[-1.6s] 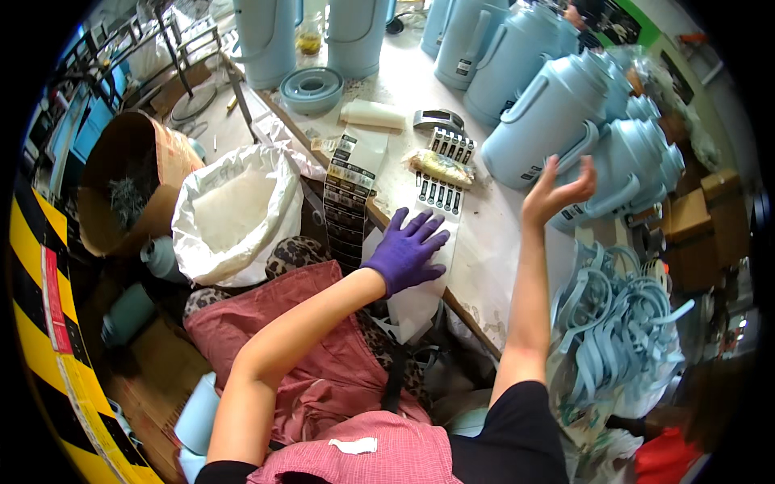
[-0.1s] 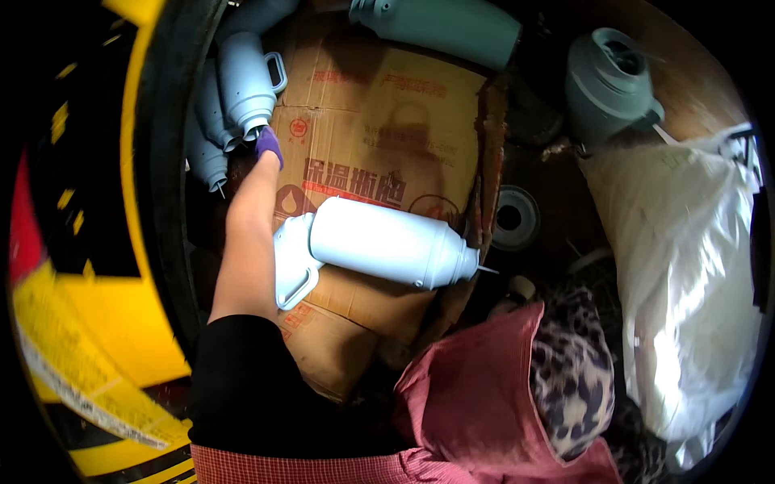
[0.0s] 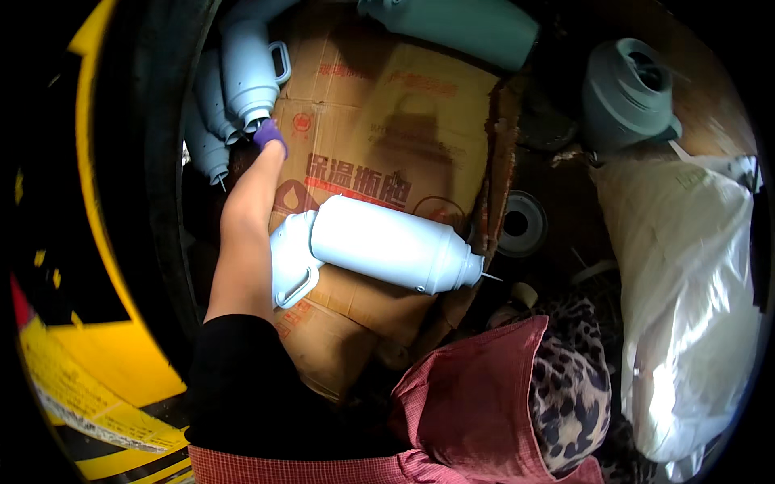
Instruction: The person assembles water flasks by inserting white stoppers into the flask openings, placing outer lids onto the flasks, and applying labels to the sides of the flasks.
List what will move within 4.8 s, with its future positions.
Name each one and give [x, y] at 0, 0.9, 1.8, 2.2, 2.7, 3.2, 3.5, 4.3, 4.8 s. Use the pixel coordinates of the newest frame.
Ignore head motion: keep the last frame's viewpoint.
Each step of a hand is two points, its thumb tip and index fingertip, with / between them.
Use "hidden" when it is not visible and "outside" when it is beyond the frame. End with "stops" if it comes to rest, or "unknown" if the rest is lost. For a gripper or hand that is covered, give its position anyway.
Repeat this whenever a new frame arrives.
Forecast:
light blue flask shell: [392, 246] [392, 246] [392, 246] [392, 246] [392, 246] [393, 260] [372, 284] [485, 448] [510, 411]
light blue flask shell: [249, 73] [442, 147] stops
light blue flask shell: [214, 97] [226, 78] [289, 65] [289, 65] [289, 65] [289, 65] hidden hidden hidden
light blue flask shell: [205, 145] [205, 145] [197, 144] [200, 135] [340, 137] [367, 164] stops
left hand: [273, 120]/[273, 117] [232, 117]/[239, 113] [215, 165]/[225, 172] [219, 168]/[227, 169] [382, 210]/[376, 181] [341, 271]/[338, 256] [328, 353]/[322, 343] [364, 410]/[369, 390] [333, 317]/[363, 310]

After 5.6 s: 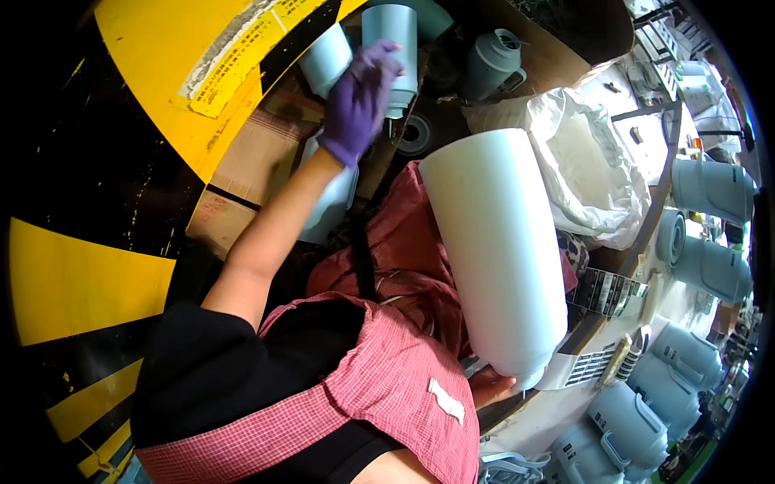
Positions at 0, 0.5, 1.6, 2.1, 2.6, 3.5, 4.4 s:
light blue flask shell: [496, 252] [482, 246] [519, 224] [458, 189] [458, 159] outside [537, 268]
left hand: [389, 66]/[399, 51] [458, 137]/[483, 109] [465, 271]/[486, 219] [437, 263]/[526, 200] [438, 241]/[513, 148] [620, 40]/outside [532, 329]/[601, 255]
right hand: [514, 371]/[543, 353] [516, 376]/[546, 356] [572, 349]/[592, 325] [455, 248]/[452, 233] [462, 238]/[459, 207] [625, 194]/[635, 184] [603, 201]/[595, 205]

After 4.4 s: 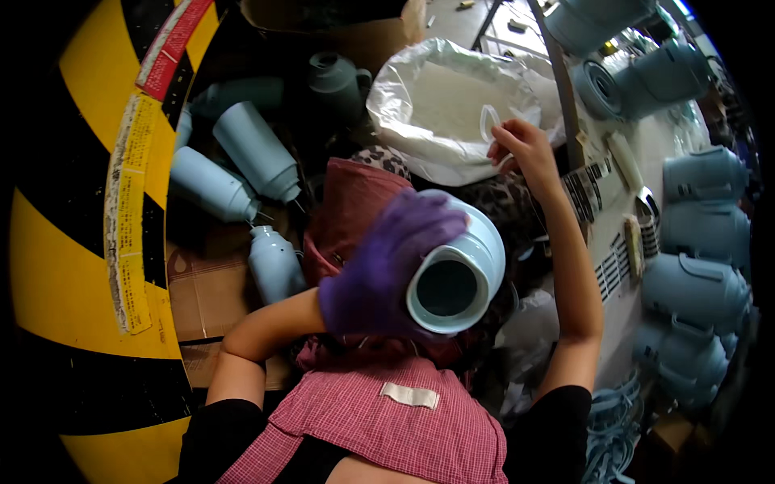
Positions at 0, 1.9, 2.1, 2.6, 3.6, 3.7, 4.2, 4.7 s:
light blue flask shell: [458, 257] [416, 252] [430, 230] [441, 245] [437, 246] [425, 241] [422, 245] [428, 256]
black rectangular label: hidden hidden hidden [590, 189] [428, 316] [414, 318] [406, 326] hidden
left hand: [447, 340]/[463, 233] [408, 285]/[388, 233] [425, 102]/[432, 113] [449, 144]/[441, 111] [407, 321]/[428, 323] [399, 324]/[419, 328] [422, 123]/[435, 118] [469, 130]/[443, 123]
right hand: [496, 132]/[493, 140] [590, 223]/[577, 211] [606, 175]/[613, 169] [607, 179]/[610, 175] [466, 319]/[476, 318] [505, 315]/[509, 311] [595, 265]/[603, 259] [602, 263]/[606, 259]

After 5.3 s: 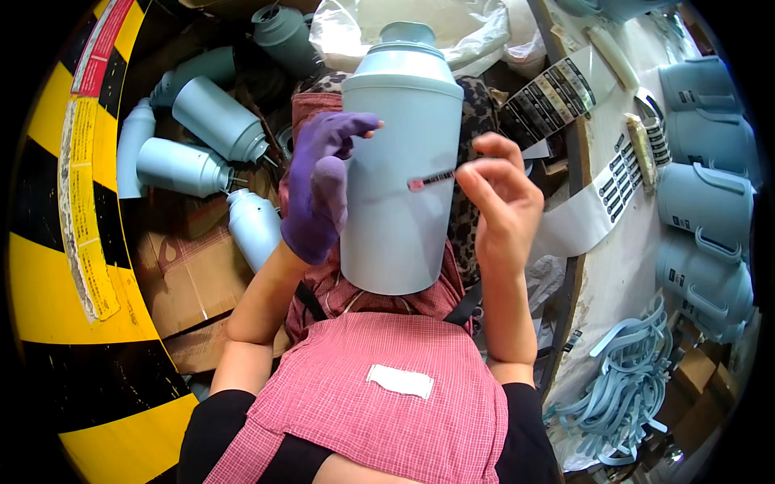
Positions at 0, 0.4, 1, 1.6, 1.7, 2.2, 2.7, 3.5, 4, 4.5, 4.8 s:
light blue flask shell: [397, 169] [391, 168] [391, 167] [400, 183] [411, 186] [356, 166] [374, 205] [367, 287] [376, 297] [367, 327] [375, 315]
narrow black brand label: [431, 180] [410, 109] [403, 111] [375, 123] [393, 112] [313, 110] hidden hidden hidden hidden hidden
light blue curved carrying handle: hidden hidden hidden hidden hidden hidden [640, 331] [596, 91] [510, 58] [387, 121] [390, 119]
left hand: [357, 143]/[367, 133] [388, 103]/[369, 102] [352, 100]/[329, 89] [392, 299]/[410, 275] [379, 313]/[393, 290] [382, 17]/[391, 21] [226, 143]/[273, 75] [361, 368]/[256, 252] [334, 420]/[313, 308] [316, 283]/[346, 232] [331, 258]/[348, 222]
right hand: [460, 178]/[466, 169] [428, 114]/[432, 114] [445, 117]/[461, 97] [519, 362]/[522, 357] [498, 380]/[507, 373] [605, 370]/[613, 365] [663, 324]/[668, 319] [620, 213]/[626, 177] [599, 187]/[594, 158] [498, 245]/[529, 170] [508, 239]/[539, 168]

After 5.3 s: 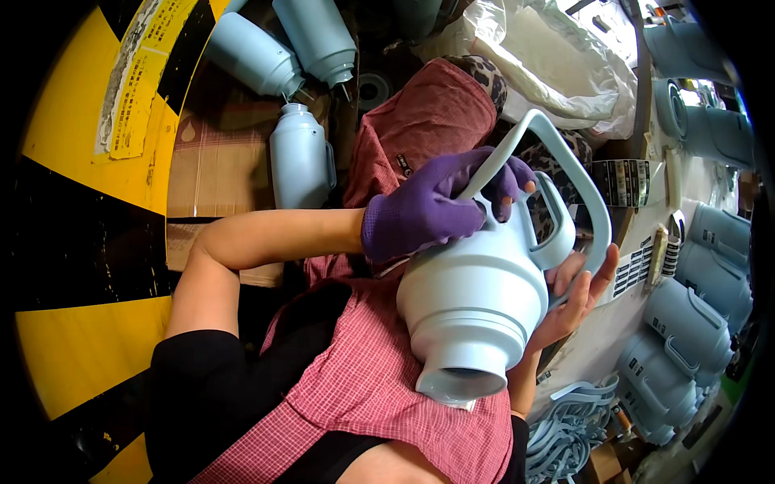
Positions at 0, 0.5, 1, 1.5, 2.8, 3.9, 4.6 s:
light blue flask shell: [472, 284] [457, 262] [502, 132] [521, 198] [518, 203] [518, 244] [538, 226]
narrow black brand label: hidden hidden hidden hidden [417, 139] [440, 171] [455, 167]
light blue curved carrying handle: [569, 151] [587, 136] [461, 236] [510, 256] [470, 193] [495, 245] [504, 222]
light blue round base cap: hidden hidden hidden hidden [588, 437] [607, 368] [623, 350]
left hand: [480, 225]/[505, 204] [485, 162]/[526, 167] [436, 122]/[470, 104] [483, 129]/[527, 41] [448, 130]/[463, 111] [421, 125]/[438, 114] [429, 112]/[441, 93]
right hand: [587, 276]/[609, 239] [601, 284]/[626, 243] [571, 127]/[566, 105] [544, 332]/[550, 324] [540, 457]/[567, 454] [530, 423]/[570, 415] [558, 434]/[623, 401]

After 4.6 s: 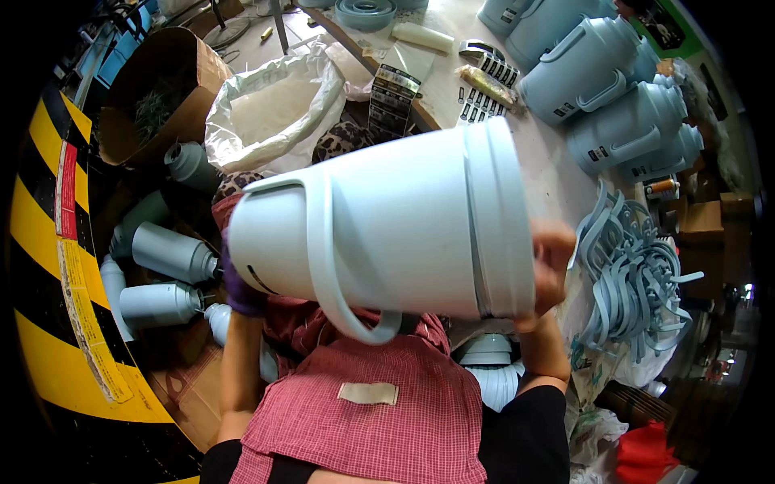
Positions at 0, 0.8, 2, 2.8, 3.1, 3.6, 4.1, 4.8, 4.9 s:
light blue flask shell: [375, 227] [412, 267] [597, 107] stops
light blue flask shell: [173, 252] [173, 252] [175, 256] [223, 305] [70, 275] [62, 337] [78, 323] [108, 184] [126, 201]
light blue curved carrying handle: [323, 266] [452, 354] hidden hidden hidden hidden hidden hidden hidden
left hand: [262, 245]/[257, 227] [369, 347]/[430, 249] [146, 242]/[134, 252] [219, 367]/[217, 351] [163, 284]/[136, 258] [211, 317]/[141, 207] [226, 297]/[166, 147] [89, 232]/[74, 232] [133, 262]/[114, 254]
right hand: [544, 331]/[562, 241] [500, 250]/[498, 200] [461, 139]/[456, 125] [212, 261]/[182, 211] [176, 233]/[161, 132] [206, 319]/[169, 262] [213, 291]/[205, 250] [276, 120]/[281, 117] [276, 130]/[284, 124]

